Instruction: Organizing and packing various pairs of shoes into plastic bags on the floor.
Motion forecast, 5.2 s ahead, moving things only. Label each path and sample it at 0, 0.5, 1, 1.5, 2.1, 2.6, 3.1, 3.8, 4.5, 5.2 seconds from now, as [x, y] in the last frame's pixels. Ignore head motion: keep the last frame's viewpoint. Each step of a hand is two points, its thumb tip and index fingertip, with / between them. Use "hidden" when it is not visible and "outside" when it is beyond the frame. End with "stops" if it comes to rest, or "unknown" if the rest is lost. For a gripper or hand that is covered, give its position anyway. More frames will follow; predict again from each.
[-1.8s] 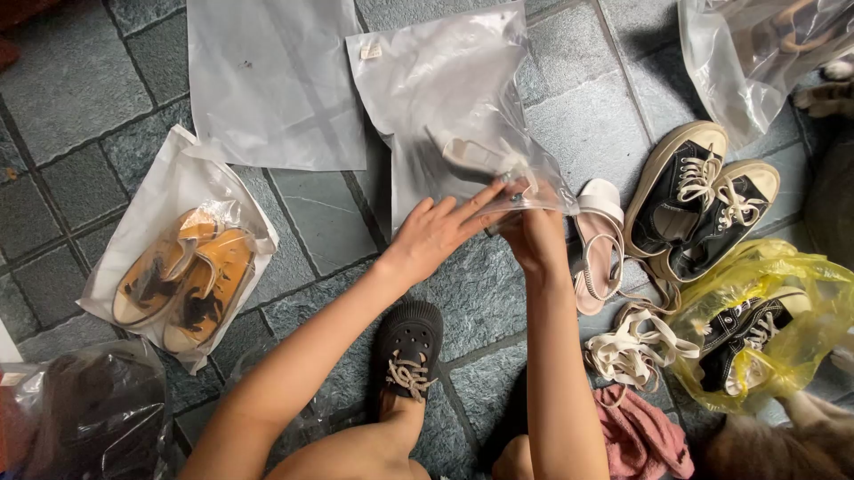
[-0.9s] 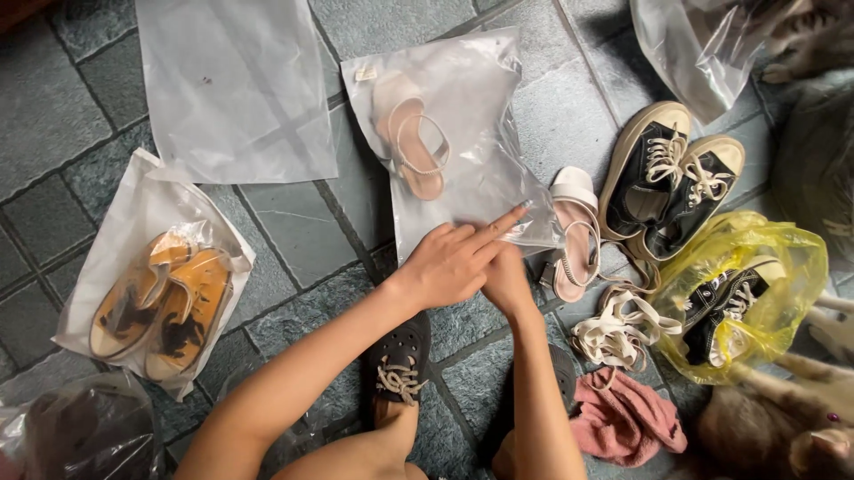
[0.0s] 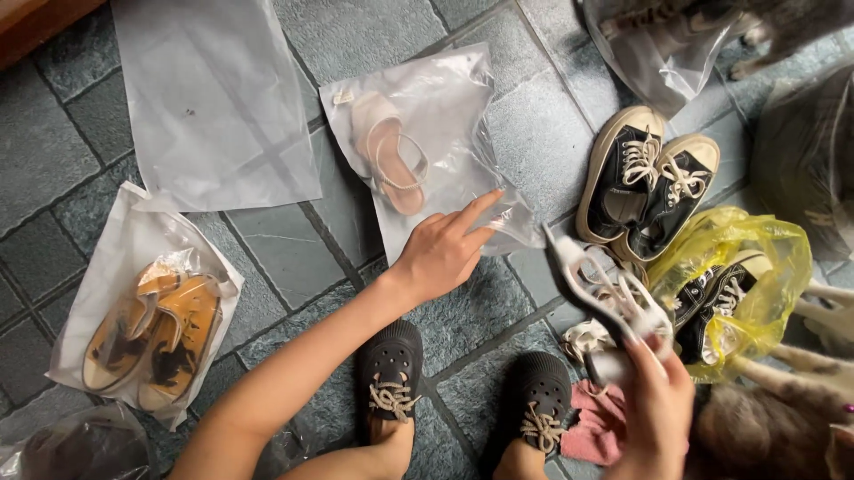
white heeled sandal with pearl strap: [607, 296] [529, 286] [481, 254] [458, 162] [443, 106] [468, 153] stops
frosted zip bag with small label: [427, 153] [431, 163] [420, 166] [414, 150] [417, 133] [421, 145] [439, 155] [439, 159] [435, 190] [444, 191]
left hand: [471, 251]/[491, 228] [443, 245]/[487, 218] [454, 269]/[490, 236] [455, 271]/[499, 232] [464, 277]/[502, 240] [432, 235]/[436, 187] [407, 273]/[408, 279] [387, 268]/[377, 274] [503, 299]/[508, 302] [514, 304]/[519, 310]
right hand: [635, 344]/[629, 332] [539, 328]/[551, 304] [495, 290]/[499, 275] [460, 223]/[473, 194] [446, 168]/[466, 123] [540, 304]/[540, 302] [469, 268]/[466, 264] [548, 239]/[545, 238] [524, 299]/[527, 305] [531, 294]/[534, 297]

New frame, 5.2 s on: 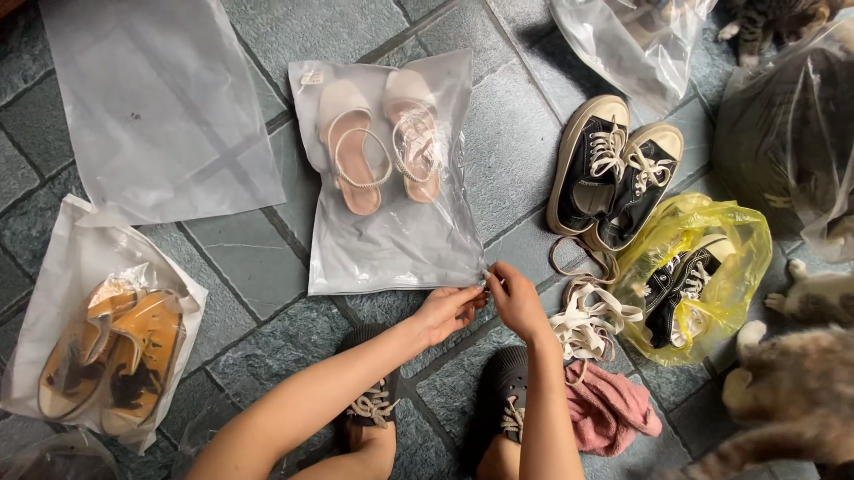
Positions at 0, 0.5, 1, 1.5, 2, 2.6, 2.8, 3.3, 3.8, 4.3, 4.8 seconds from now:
white heeled sandal with pearl strap: [351, 147] [351, 147] [351, 147] [351, 147] [355, 140] outside stops
white heeled sandal with pearl strap: [414, 136] [414, 136] [414, 136] [414, 136] [418, 122] [325, 14] stops
frosted zip bag with small label: [390, 176] [387, 173] [396, 168] [412, 182] [391, 156] [264, 117] stops
frosted zip bag: [634, 43] [634, 43] [634, 43] [634, 43] [634, 43] [634, 43] [634, 43] outside outside [414, 181] [411, 190]
tan and black sneaker: hidden hidden hidden outside outside outside outside outside outside [415, 149] [415, 149]
tan and black sneaker: hidden hidden hidden outside outside outside outside outside [579, 24] [468, 148] [468, 148]
left hand: [475, 287]/[480, 293] [466, 279]/[468, 283] [399, 276]/[401, 279] [360, 300]/[364, 300] [314, 241]/[319, 235] [292, 256]/[284, 250] [293, 259]/[284, 253] [296, 266]/[286, 262] [315, 264]/[306, 257] [369, 272]/[377, 274] [368, 300]/[378, 303]
right hand: [489, 276]/[492, 279] [488, 271]/[494, 275] [519, 260]/[521, 264] [533, 257]/[539, 265] [414, 178]/[451, 129] [391, 93]/[405, 49] [549, 87]/[597, 40] [566, 73]/[600, 25] [473, 100]/[472, 83] [414, 301]/[414, 288] [403, 318]/[410, 313]

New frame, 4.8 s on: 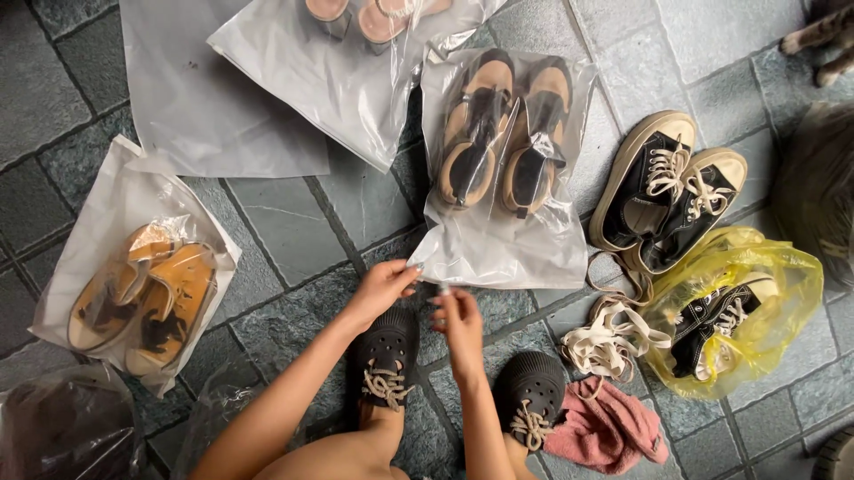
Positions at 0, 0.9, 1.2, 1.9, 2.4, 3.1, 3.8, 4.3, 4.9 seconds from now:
frosted zip bag: [504, 167] [517, 170] [536, 167] [557, 158] [561, 166] [549, 167] [536, 175] [528, 176] [575, 228]
tan and black sneaker: [475, 129] [475, 129] [475, 129] [475, 129] [475, 129] [492, 143] [495, 180] [494, 193] [755, 400]
left hand: [417, 271]/[425, 274] [407, 258]/[404, 261] [428, 263]/[425, 267] [494, 269]/[489, 248] [491, 260]/[486, 258] [499, 224]/[494, 187] [473, 200]/[463, 155] [470, 209]/[453, 166] [489, 253]/[484, 216]
right hand: [450, 294]/[455, 290] [580, 295]/[572, 301] [624, 277]/[613, 292] [549, 278]/[537, 270] [539, 279]/[537, 272] [516, 209]/[515, 192] [492, 245]/[508, 225] [499, 264]/[507, 251] outside

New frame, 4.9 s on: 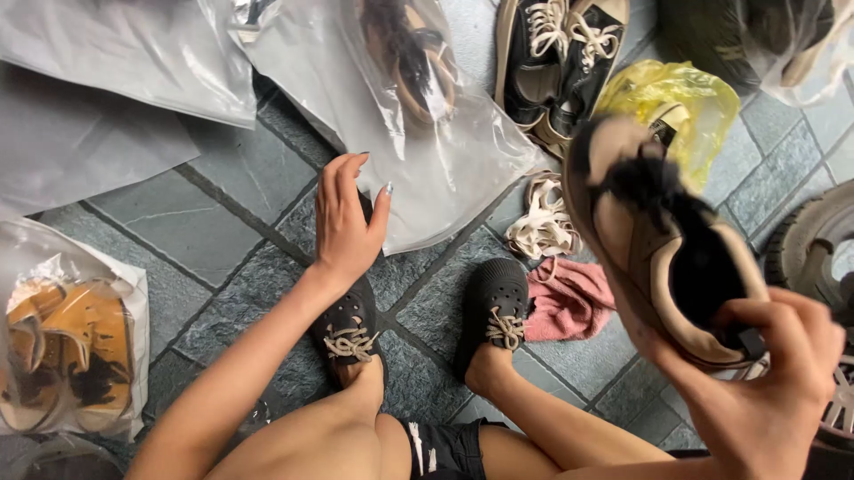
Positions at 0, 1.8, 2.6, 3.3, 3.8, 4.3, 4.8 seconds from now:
frosted zip bag: [400, 113] [400, 113] [412, 125] [393, 100] [363, 116] [385, 118] [385, 118]
tan and black sneaker: [663, 240] [294, 214] [296, 202] stops
tan and black sneaker: [407, 56] [407, 56] [407, 56] [409, 59] [444, 275] [356, 153] [343, 169]
left hand: [386, 192]/[364, 155] [294, 249]/[267, 229] [440, 279]/[414, 245] [423, 249]/[411, 243] [415, 228]/[413, 181] [426, 266]/[390, 211] [372, 236]/[364, 245]

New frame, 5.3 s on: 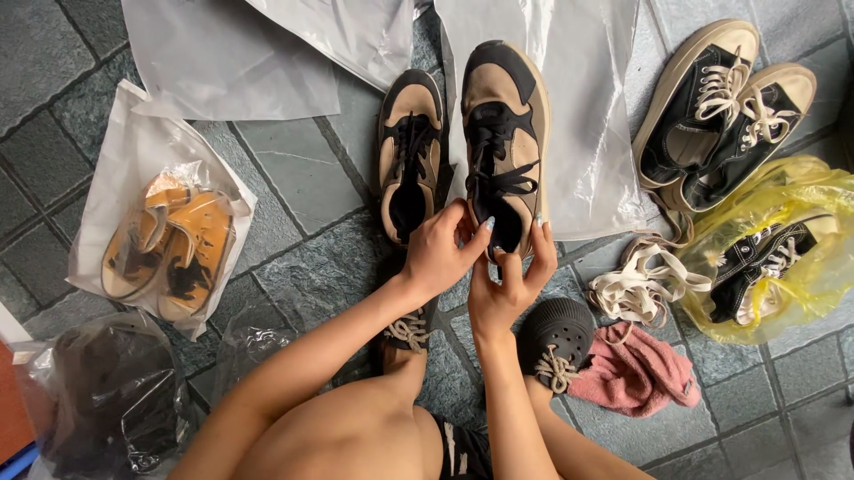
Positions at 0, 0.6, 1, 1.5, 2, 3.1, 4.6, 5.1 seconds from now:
frosted zip bag: [567, 113] [567, 113] [567, 113] [538, 118] [539, 144] [560, 87] [593, 147] [555, 65]
tan and black sneaker: [410, 157] [410, 157] [410, 157] [410, 157] [410, 157] [410, 157] [585, 327] [522, 145]
tan and black sneaker: [503, 149] [533, 157] [598, 159] [630, 185] [601, 316] [628, 43] [616, 48] [616, 48]
left hand: [489, 224]/[474, 224] [480, 248]/[465, 235] [503, 260]/[496, 234] [502, 224]/[509, 212] [520, 184]/[527, 165] [527, 240]/[541, 212] [508, 246]/[507, 241] [496, 207]/[495, 200]
right hand: [487, 249]/[499, 258] [517, 244]/[546, 245] [591, 256]/[596, 259] [643, 302]/[632, 259] [668, 412]/[692, 385] [605, 142]/[625, 128] [590, 391]/[619, 382] [501, 212]/[532, 205]

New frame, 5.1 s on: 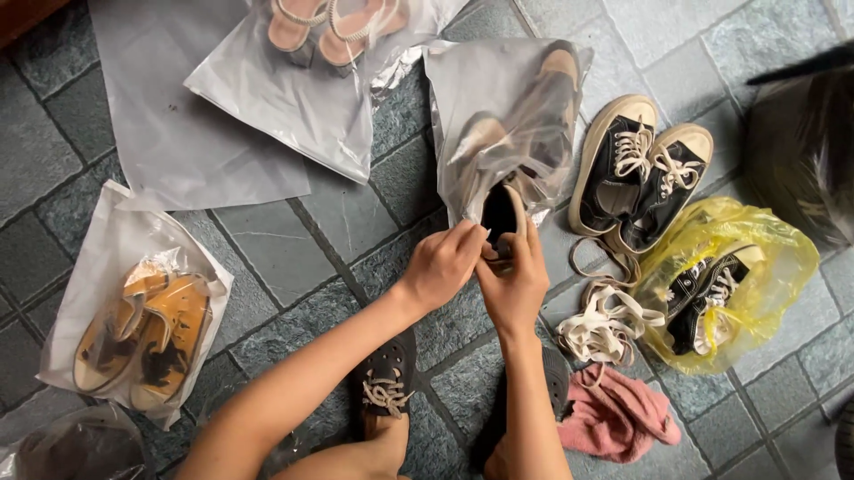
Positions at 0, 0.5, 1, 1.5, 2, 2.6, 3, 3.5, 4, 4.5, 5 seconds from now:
frosted zip bag: [504, 127] [496, 131] [498, 155] [507, 133] [519, 144] [501, 176] [508, 181] [507, 176] [505, 172] [518, 175] [509, 179]
tan and black sneaker: [491, 189] [467, 208] [492, 133] [487, 96] [515, 133] stops
left hand: [478, 244]/[476, 237] [455, 208]/[448, 202] [468, 262]/[476, 251] [440, 256]/[414, 233] [449, 243]/[450, 248] [506, 296]/[503, 298] [537, 293]/[538, 298] [554, 303]/[555, 308] [540, 300]/[545, 306] [509, 284]/[515, 289] [472, 280]/[476, 287]
right hand: [483, 249]/[508, 239] [477, 280]/[488, 269] [478, 191]/[508, 180] [478, 185]/[505, 158] [620, 234]/[614, 240] [564, 298]/[558, 308] [567, 299]/[563, 308] [569, 298]/[565, 305] [555, 299]/[552, 309] [576, 300]/[574, 311] [508, 290]/[497, 307]

